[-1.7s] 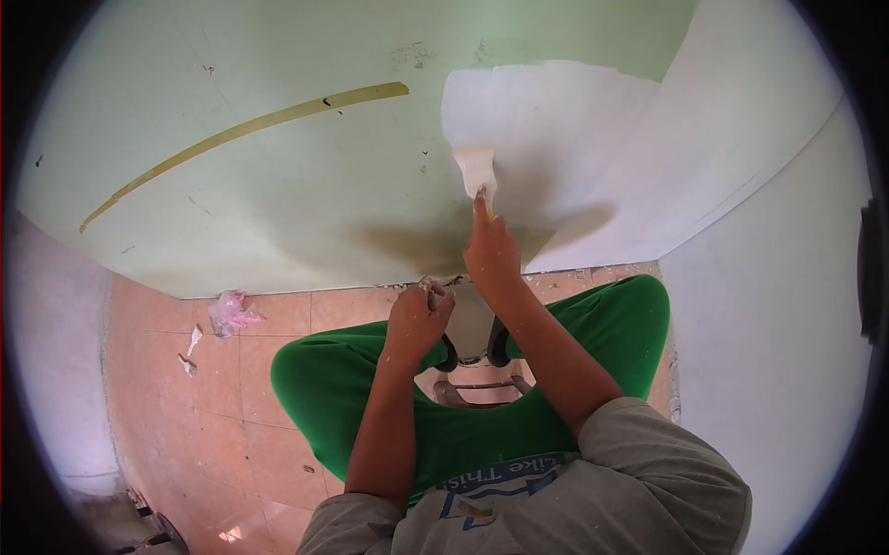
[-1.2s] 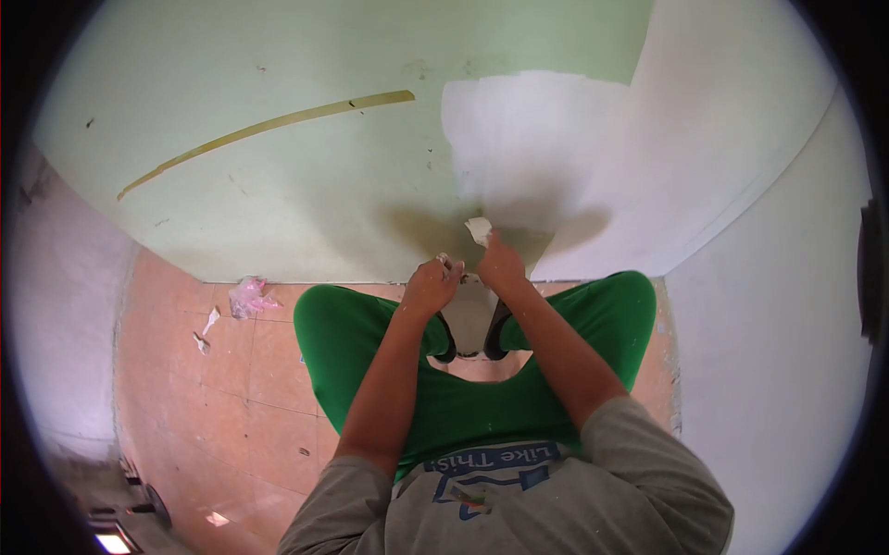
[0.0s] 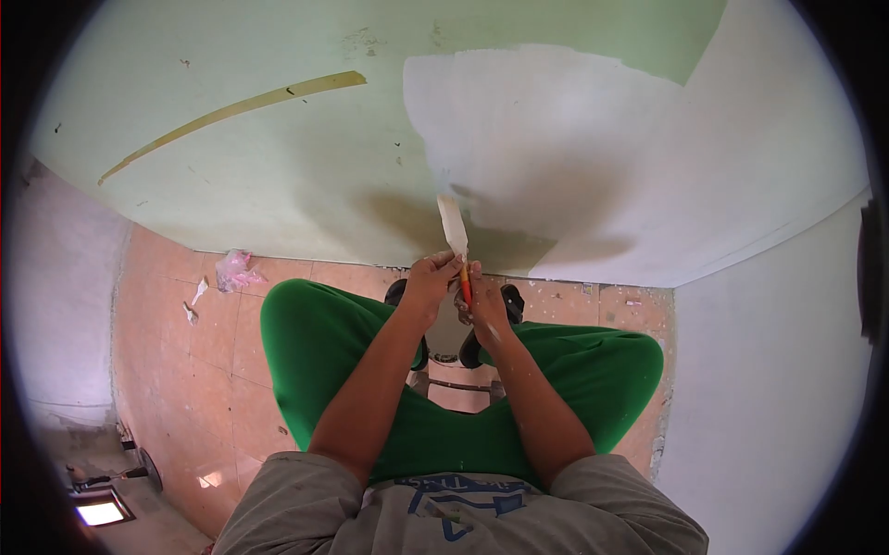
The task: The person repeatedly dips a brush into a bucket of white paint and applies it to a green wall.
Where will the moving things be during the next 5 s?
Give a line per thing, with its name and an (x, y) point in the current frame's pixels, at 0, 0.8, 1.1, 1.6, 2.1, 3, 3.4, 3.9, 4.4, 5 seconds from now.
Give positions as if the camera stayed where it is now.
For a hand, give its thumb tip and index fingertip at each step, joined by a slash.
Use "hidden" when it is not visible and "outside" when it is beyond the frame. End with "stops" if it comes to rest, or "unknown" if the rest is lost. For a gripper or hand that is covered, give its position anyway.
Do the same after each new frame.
paintbrush with orange handle: (457, 240) (447, 243) (445, 237) (431, 196) (442, 192) (450, 246) (460, 252) (458, 251) (451, 309) (447, 295)
left hand: (458, 255)/(467, 260) (453, 256)/(444, 268) (460, 255)/(456, 262) (432, 220)/(440, 228) (443, 212)/(441, 208) (458, 266)/(456, 270) (432, 323)/(421, 326) (390, 235)/(387, 236) (398, 215)/(387, 213) (392, 209)/(376, 210)
right hand: (475, 263)/(454, 285) (492, 270)/(473, 285) (489, 270)/(474, 286) (495, 269)/(478, 286) (494, 270)/(477, 287) (480, 272)/(476, 282) (454, 270)/(448, 274) (458, 292)/(478, 268) (448, 308)/(447, 309) (443, 302)/(441, 303)

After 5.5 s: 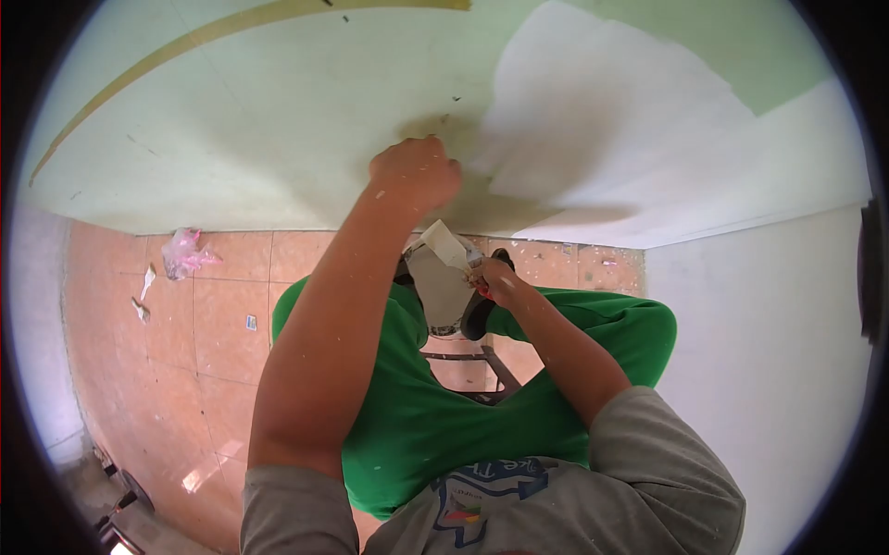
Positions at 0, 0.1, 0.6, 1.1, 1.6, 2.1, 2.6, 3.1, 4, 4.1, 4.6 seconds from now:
paintbrush with orange handle: (453, 253) (463, 249) (504, 205) (500, 191) (502, 192) (483, 216) (515, 193) (499, 208) (505, 219) (533, 185) (497, 212)
left hand: (445, 164)/(429, 164) (439, 155)/(426, 158) (447, 164)/(427, 165) (474, 170)/(443, 170) (470, 162)/(437, 159) (457, 154)/(427, 153) (459, 156)/(429, 155) (457, 154)/(428, 154) (459, 162)/(428, 162) (458, 157)/(428, 156) (455, 166)/(422, 164)
right hand: (470, 274)/(462, 271) (480, 267)/(474, 266) (507, 237)/(516, 230) (493, 227)/(502, 216) (498, 227)/(501, 218) (479, 237)/(476, 232) (506, 240)/(521, 211) (490, 237)/(504, 216) (494, 245)/(507, 231) (516, 222)/(525, 215) (494, 240)/(500, 218)

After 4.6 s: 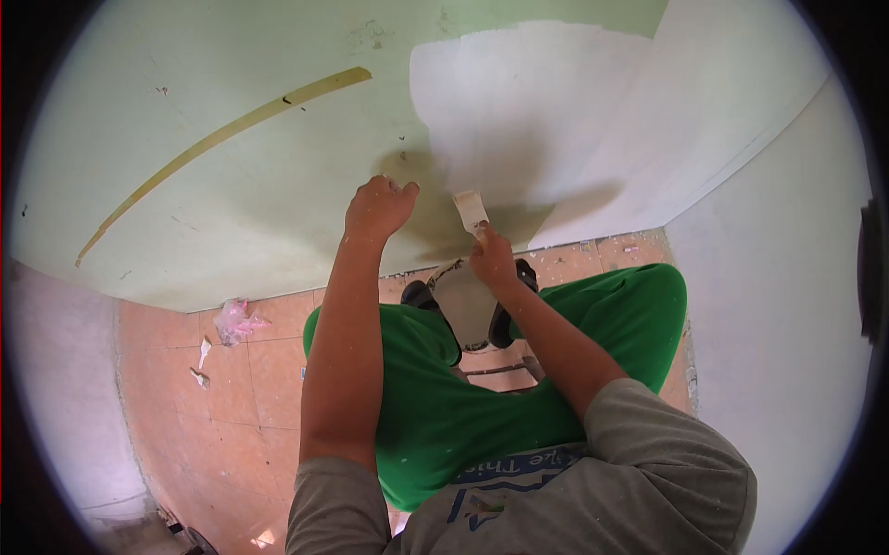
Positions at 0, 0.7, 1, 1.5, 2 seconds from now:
right hand: (480, 243)/(480, 223) (492, 245)/(496, 219) (500, 242)/(507, 221) (499, 249)/(504, 224) (492, 252)/(501, 223)

